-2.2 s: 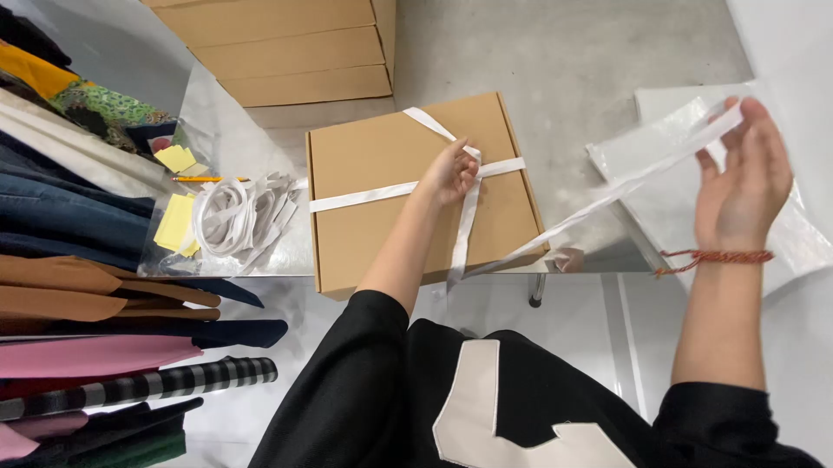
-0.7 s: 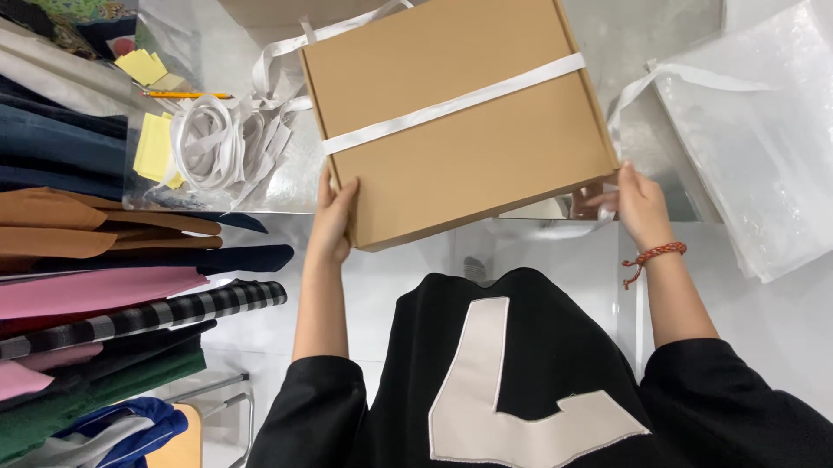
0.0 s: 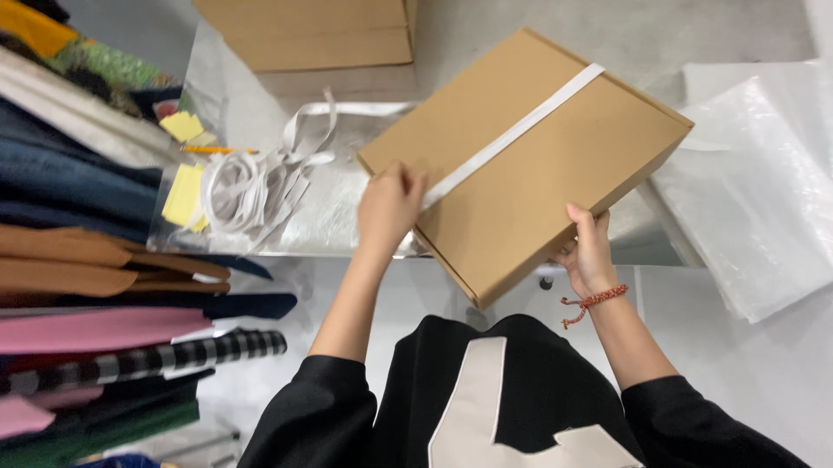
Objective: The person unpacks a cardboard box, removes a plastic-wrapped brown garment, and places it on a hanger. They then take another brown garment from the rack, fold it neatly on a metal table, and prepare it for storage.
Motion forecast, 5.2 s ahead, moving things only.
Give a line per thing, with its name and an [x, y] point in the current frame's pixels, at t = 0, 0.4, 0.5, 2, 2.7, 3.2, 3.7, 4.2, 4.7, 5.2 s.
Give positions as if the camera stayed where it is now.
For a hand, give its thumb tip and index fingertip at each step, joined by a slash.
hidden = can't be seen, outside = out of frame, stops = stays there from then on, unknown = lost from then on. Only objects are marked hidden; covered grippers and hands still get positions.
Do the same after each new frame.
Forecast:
brown cardboard box: [523, 162] [554, 210] [577, 218] [501, 94] outside stops
white ribbon: [510, 137] [531, 180] [515, 175] [463, 234] [457, 242] [452, 222] [375, 311] outside outside outside
left hand: [425, 180]/[410, 187] [537, 181]/[521, 178] [521, 165]/[517, 175] [479, 266]/[477, 264] [462, 252]/[455, 263] [409, 307]/[417, 317] [297, 344]/[313, 341] outside outside outside
right hand: [570, 203]/[587, 198] [652, 203]/[659, 183] [681, 219]/[663, 183] [576, 110]/[577, 145] [569, 181]/[569, 186] [444, 230]/[450, 230] [349, 376]/[354, 374] [295, 433]/[294, 407] outside outside

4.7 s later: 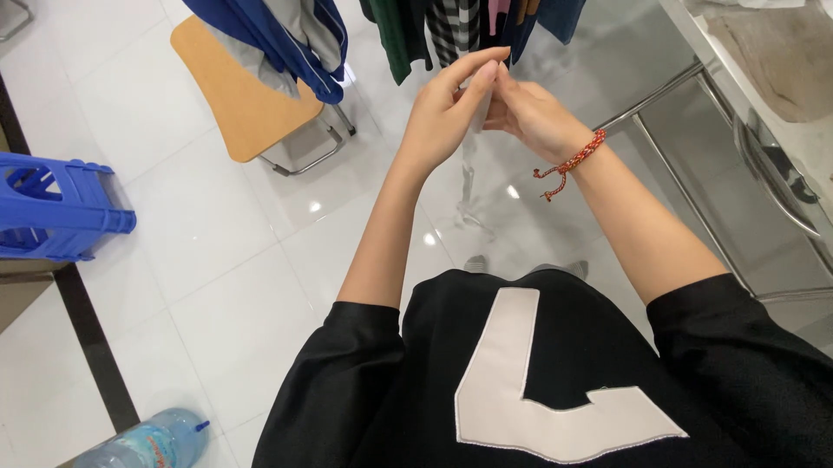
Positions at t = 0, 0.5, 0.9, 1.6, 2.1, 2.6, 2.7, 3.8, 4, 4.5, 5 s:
white ribbon: [474, 137] [492, 110] [496, 113] [595, 112] [569, 101] [591, 82] [598, 82] [619, 104] [616, 109] [655, 109] [626, 124]
left hand: [489, 67]/[511, 55] [489, 67]/[508, 32] [460, 95]/[474, 56] [610, 117]/[633, 128] outside [531, 31]/[586, 24] [532, 34]/[592, 35] [655, 21]/[687, 20] [598, 19]/[649, 40] [638, 101]/[658, 186] [675, 68]/[712, 61]
right hand: [498, 67]/[456, 96] [503, 60]/[479, 98] [489, 58]/[448, 90] [641, 54]/[586, 76] [585, 125]/[532, 152] [602, 126]/[592, 110] [612, 116]/[600, 99] [678, 120]/[566, 166] [701, 115]/[583, 169] [741, 52]/[686, 39] [670, 137]/[581, 117]

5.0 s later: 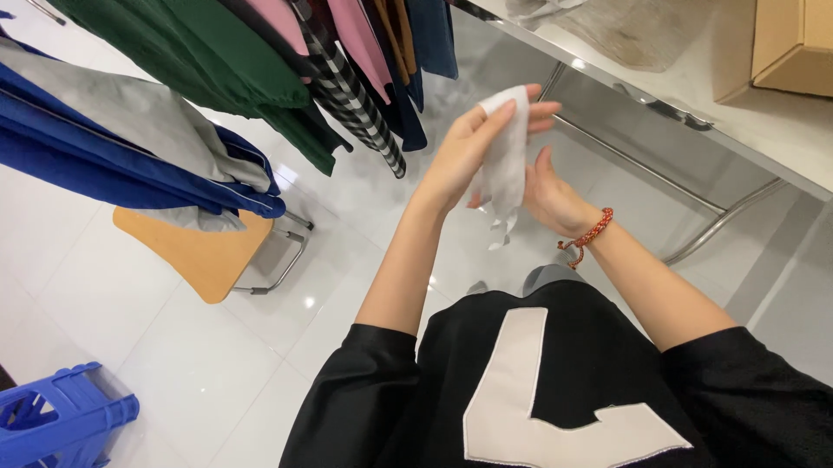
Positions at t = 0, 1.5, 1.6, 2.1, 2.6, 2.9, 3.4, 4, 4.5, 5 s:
brown cardboard box: [794, 47] [794, 47] [794, 47] [794, 47] [794, 47] [794, 47] [794, 47] [794, 47] [794, 47] outside
white ribbon: [505, 153] [538, 130] [554, 110] outside outside outside stops
left hand: [512, 104]/[540, 83] [522, 180]/[513, 185] [524, 162]/[524, 155] outside [562, 3]/outside [600, 24]/[607, 14] [708, 128]/[717, 126] outside outside outside
right hand: [545, 147]/[475, 154] [558, 109]/[553, 113] [573, 95]/[569, 96] outside outside outside [806, 159]/[807, 143] outside outside outside

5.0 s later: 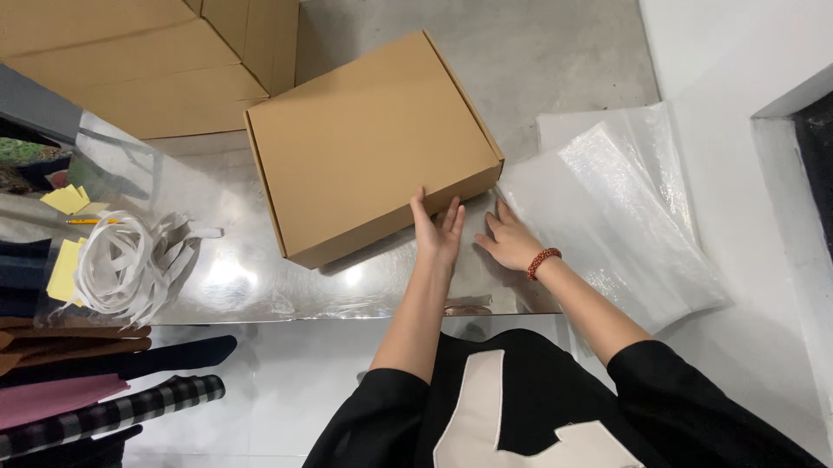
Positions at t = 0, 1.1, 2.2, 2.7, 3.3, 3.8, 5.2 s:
brown cardboard box: [372, 148] [347, 180] [353, 184] [353, 202] [322, 184] [310, 159] [326, 305]
stack of plastic bags: [612, 224] [609, 221] [650, 194] stops
clear plastic bag: hidden hidden hidden hidden [353, 194] [353, 194] [332, 166]
left hand: [418, 184]/[431, 208] [397, 230]/[412, 243] [400, 254]/[420, 268] [409, 270]/[406, 277] [310, 167]/[258, 136] [239, 146]/[199, 111] [239, 205]/[211, 174]
right hand: [472, 235]/[487, 214] [484, 183]/[501, 170] [464, 134]/[461, 136] [448, 150]/[444, 151] [452, 183]/[451, 167] [449, 185]/[438, 174] [406, 176]/[430, 142]

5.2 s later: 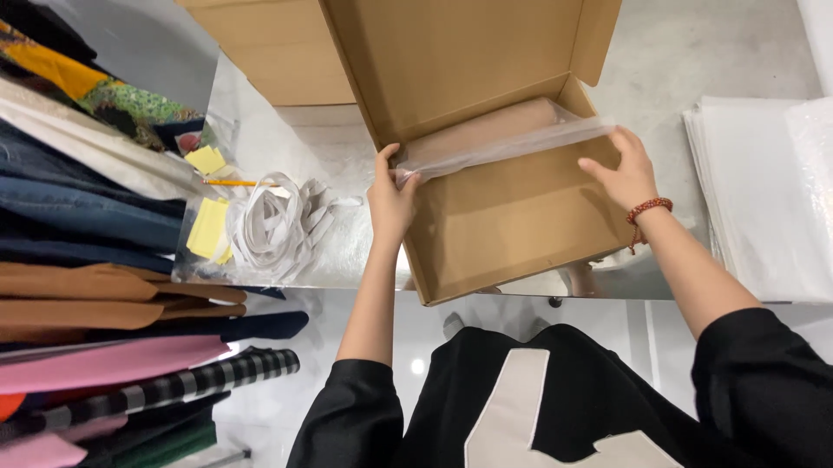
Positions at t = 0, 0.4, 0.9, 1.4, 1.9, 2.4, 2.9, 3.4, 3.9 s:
clear plastic bag: [501, 146] [498, 135] [523, 218] [531, 296] [531, 314] [512, 311] [514, 321] stops
left hand: [417, 178]/[397, 145] [403, 149]/[384, 138] [409, 193]/[407, 174] [440, 369]/[424, 350] [419, 405]/[438, 385] [608, 435]/[592, 391] [618, 434]/[602, 398] [620, 438]/[602, 399] [565, 414]/[556, 391]
right hand: [579, 160]/[604, 127] [598, 123]/[603, 117] [650, 169]/[639, 154] [646, 361]/[640, 360] [645, 378]/[630, 372] [630, 407]/[613, 400] [631, 411]/[616, 404] [635, 415]/[619, 405] [637, 403]/[622, 396]

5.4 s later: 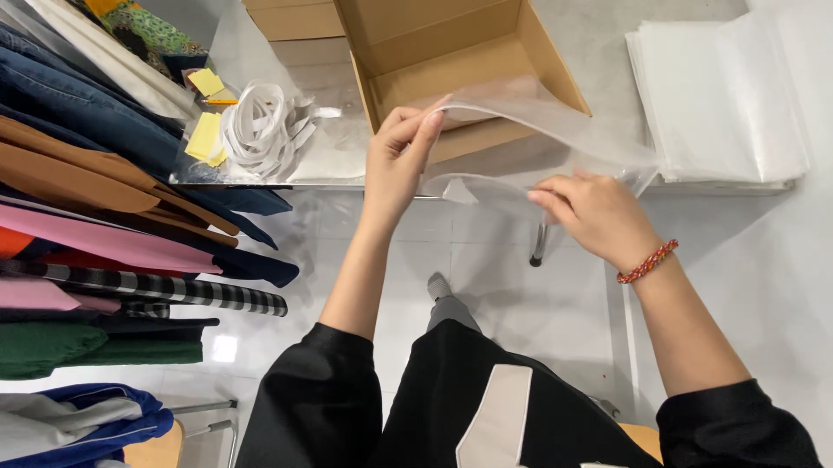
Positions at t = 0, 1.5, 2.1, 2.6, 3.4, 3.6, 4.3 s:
clear plastic bag: [534, 149] [524, 185] [515, 143] [474, 112] [462, 80] [453, 81] [453, 81]
rolled brown garment: hidden [460, 91] [431, 74] [457, 75] [633, 124] [634, 137] [581, 272]
left hand: [438, 119]/[443, 103] [410, 44]/[413, 31] [400, 34]/[405, 49] [347, 31]/[346, 29] [347, 55]/[333, 34] [394, 73]/[390, 54] [575, 279]/[549, 256]
right hand: [535, 193]/[535, 199] [471, 82]/[463, 73] [457, 57]/[451, 51] [481, 52]/[475, 53] [618, 138]/[641, 143] [616, 168]/[652, 147] [623, 307]/[622, 305]

